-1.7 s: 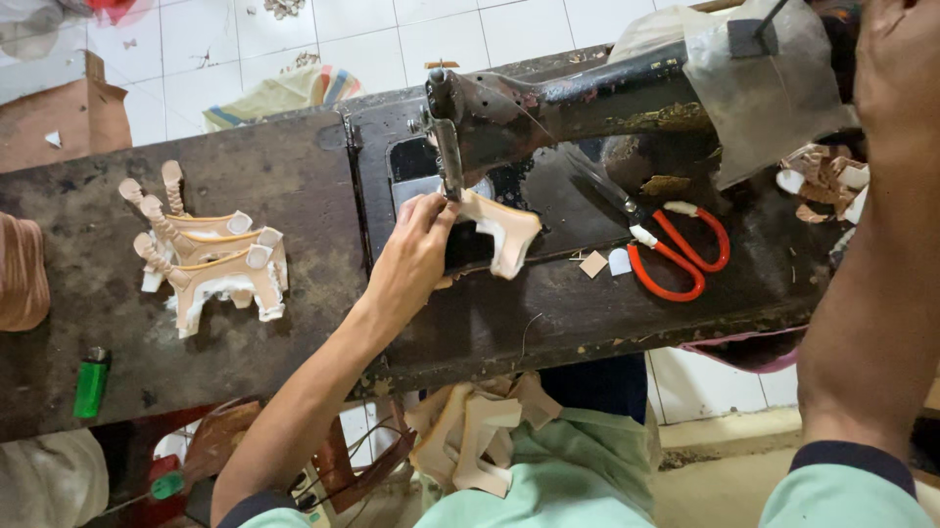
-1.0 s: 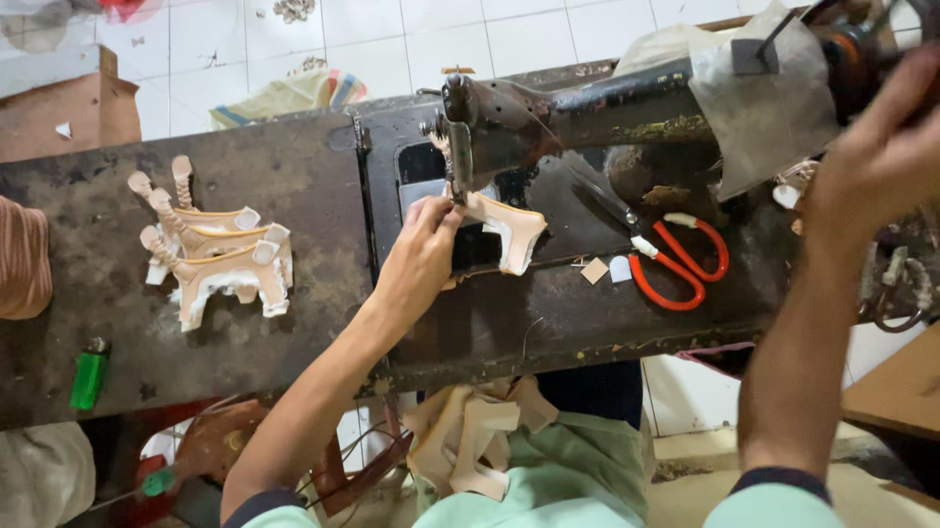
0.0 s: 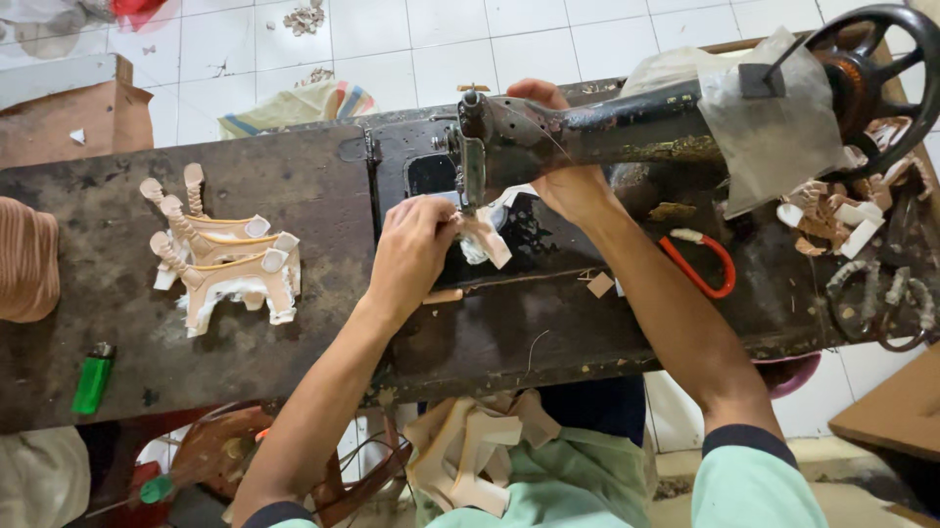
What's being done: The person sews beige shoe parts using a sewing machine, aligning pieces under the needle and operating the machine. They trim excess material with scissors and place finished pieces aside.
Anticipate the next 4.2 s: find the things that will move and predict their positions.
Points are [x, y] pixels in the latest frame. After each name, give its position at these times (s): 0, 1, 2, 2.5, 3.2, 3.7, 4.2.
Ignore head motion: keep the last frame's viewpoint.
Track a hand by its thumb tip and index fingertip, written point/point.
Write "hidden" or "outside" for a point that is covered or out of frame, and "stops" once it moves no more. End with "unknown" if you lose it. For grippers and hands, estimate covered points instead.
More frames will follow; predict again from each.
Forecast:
beige shoe upper with strap: [473, 226] [474, 228] [479, 217] [478, 218] [443, 188] stops
left hand: [459, 225]/[452, 212] [458, 222]/[449, 203] [456, 216]/[448, 203] [456, 213]/[445, 202] [469, 236]/[451, 192] stops
right hand: [517, 144]/[515, 92] [501, 194]/[535, 203] [496, 185]/[515, 177] [510, 189]/[510, 178] [501, 167]/[503, 139] [499, 199]/[496, 185] [497, 193]/[502, 178]

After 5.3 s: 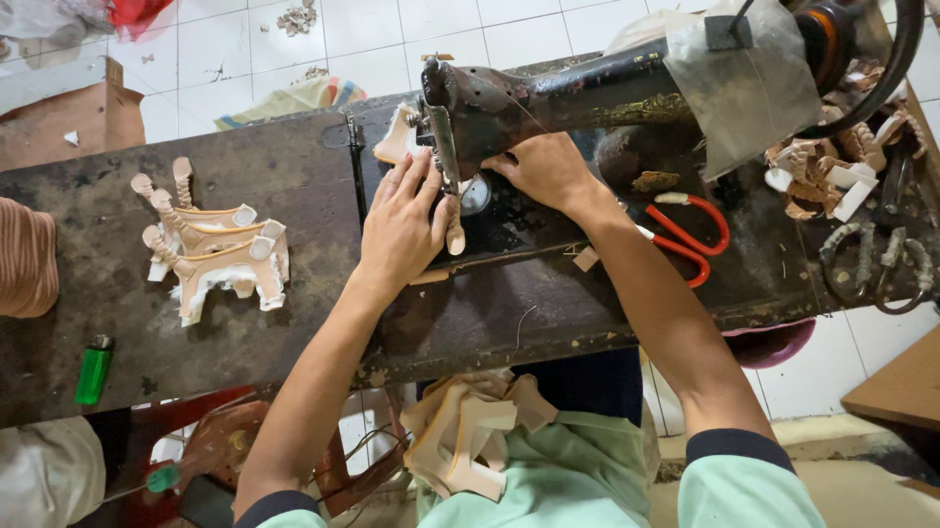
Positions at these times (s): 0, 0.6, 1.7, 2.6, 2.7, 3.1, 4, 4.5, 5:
beige shoe upper with strap: [421, 164] [420, 168] [430, 200] [436, 192] [435, 192] [439, 194] [486, 224] stops
left hand: [449, 200]/[435, 162] [453, 202]/[433, 165] [440, 236]/[457, 201] [437, 204]/[434, 195] [436, 204]/[434, 195] [434, 191]/[428, 177] [462, 223]/[447, 217] [453, 218]/[436, 201] [454, 217]/[429, 207]
right hand: [484, 166]/[500, 156] [485, 166]/[509, 162] [490, 196]/[492, 185] [482, 187]/[483, 176] [482, 186]/[484, 175] [495, 157]/[499, 148] [493, 151]/[488, 124] [489, 146]/[483, 101] [558, 216]/[547, 205]

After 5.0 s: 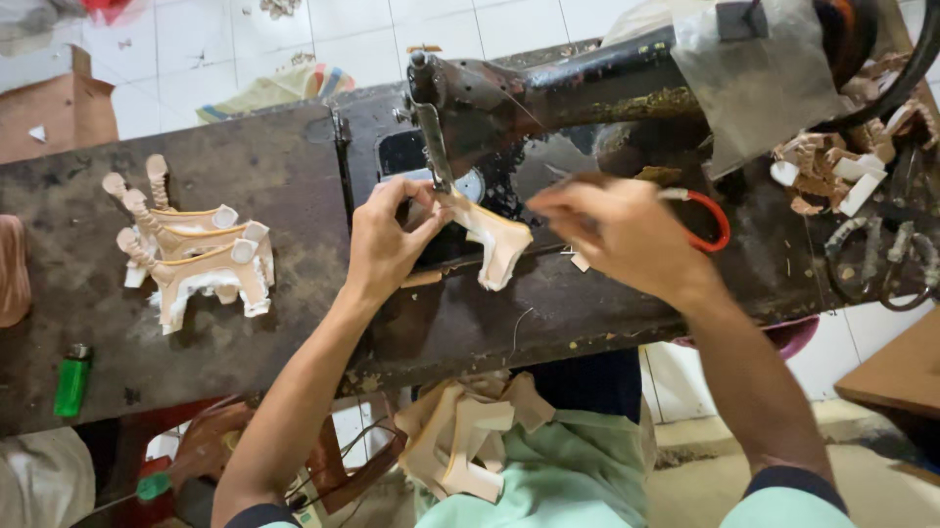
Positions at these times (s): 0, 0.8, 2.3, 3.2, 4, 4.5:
beige shoe upper with strap: [473, 219] [475, 204] [423, 197] [371, 194] [385, 190] [372, 192]
black sewing machine handwheel: [867, 32] [874, 15] [879, 8] [873, 27] stops
left hand: [447, 213]/[420, 203] [440, 199]/[424, 190] [389, 180]/[387, 175] [330, 177]/[317, 174] [358, 179]/[343, 169] [453, 222]/[441, 200]
right hand: [555, 213]/[544, 201] outside [878, 44]/[873, 43] outside [611, 263]/[615, 243] [620, 255]/[631, 233]

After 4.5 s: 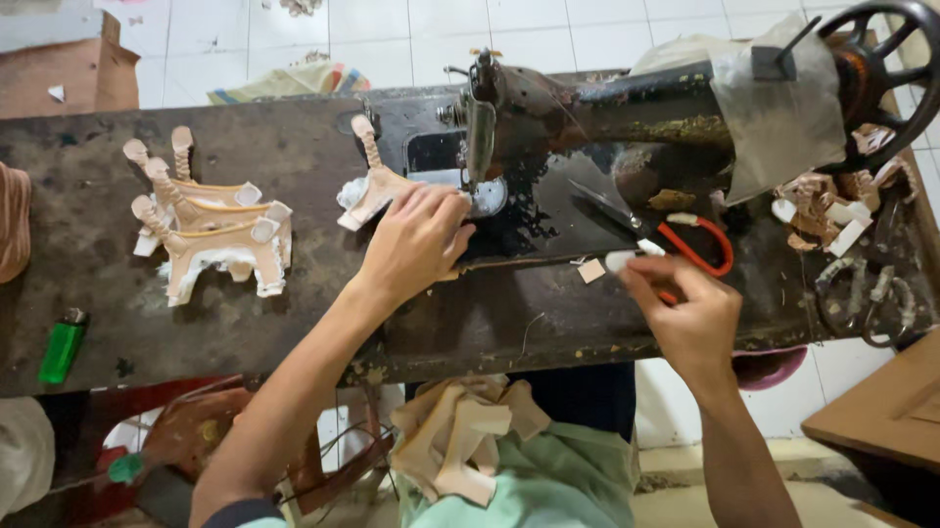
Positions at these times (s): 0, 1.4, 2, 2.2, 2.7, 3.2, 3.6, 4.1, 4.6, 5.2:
beige shoe upper with strap: [391, 189] [403, 198] [405, 196] [408, 195] [411, 189] [411, 189] [412, 182] [412, 174] [431, 145] [419, 155]
small white rounded patch: [618, 263] [483, 223] [508, 200] [500, 201] [479, 201] [477, 202] [466, 201] stops
left hand: [466, 227]/[457, 204] [473, 230]/[463, 196] [476, 230]/[469, 218] [473, 238]/[467, 218] [476, 237]/[470, 222] [475, 234]/[465, 229] [462, 234]/[477, 204] [453, 230]/[471, 202] [440, 220]/[449, 201] [446, 219]/[452, 202]
right hand: [624, 274]/[636, 253] [486, 219]/[483, 204] [513, 206]/[515, 195] [512, 200]/[511, 194] [492, 195]/[506, 189] [490, 195]/[510, 190] [532, 205]/[538, 195] [900, 85]/[902, 73] [514, 135]/[517, 130] [519, 162]/[514, 155]

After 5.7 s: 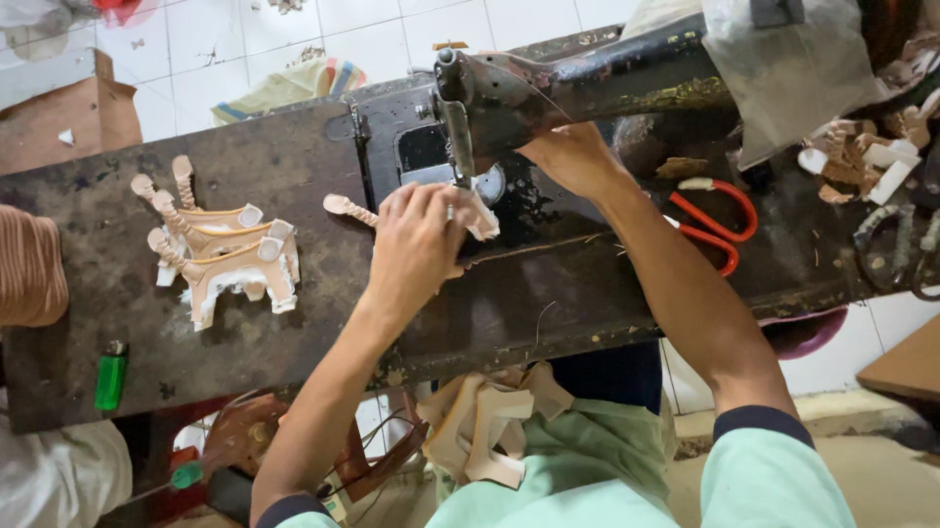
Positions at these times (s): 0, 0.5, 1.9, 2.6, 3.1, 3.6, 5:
beige shoe upper with strap: [448, 210] [464, 215] [494, 170] [439, 172] [431, 172] [431, 159] [419, 148]
left hand: [465, 217]/[457, 194] [450, 216]/[455, 200] [448, 193]/[435, 155] [445, 212]/[443, 179] [456, 231]/[449, 203] [452, 199]/[447, 161] [464, 187]/[446, 143]
right hand: [507, 148]/[507, 141] [499, 149]/[499, 141] [532, 151]/[553, 142] [537, 149]/[568, 108] [531, 155]/[559, 99] [482, 187]/[486, 167] [509, 136]/[518, 126]

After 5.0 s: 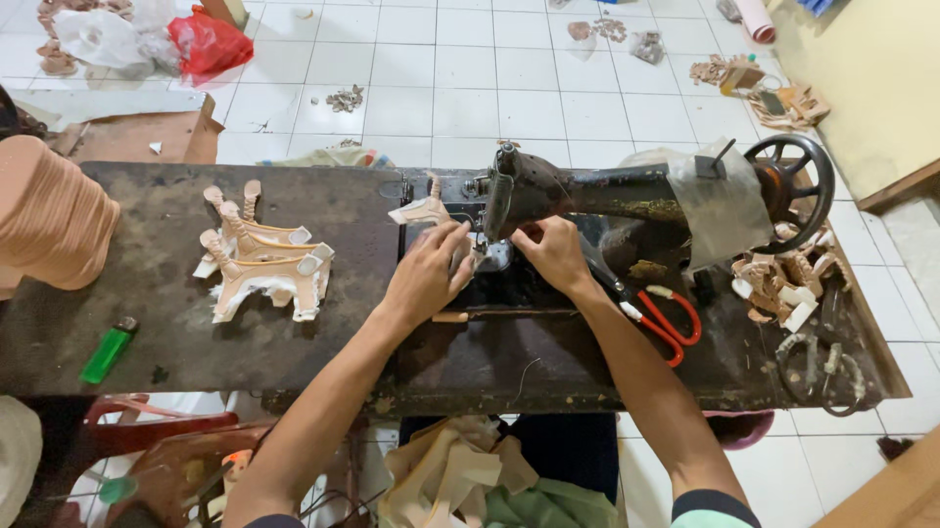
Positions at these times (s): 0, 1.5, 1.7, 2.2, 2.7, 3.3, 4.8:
beige shoe upper with strap: [441, 223] [453, 263] [454, 275] [456, 271] [460, 270] [458, 267] [441, 244]
left hand: [470, 262]/[463, 224] [480, 290]/[461, 248] [490, 292]/[462, 252] [488, 285]/[460, 251] [489, 294]/[460, 253] [483, 288]/[459, 256] [465, 278]/[452, 248]
right hand: [513, 232]/[520, 227] [510, 236]/[519, 234] [509, 237]/[518, 236] [511, 222]/[513, 202] [504, 280]/[489, 266] [503, 285]/[491, 270] [506, 289]/[494, 270]

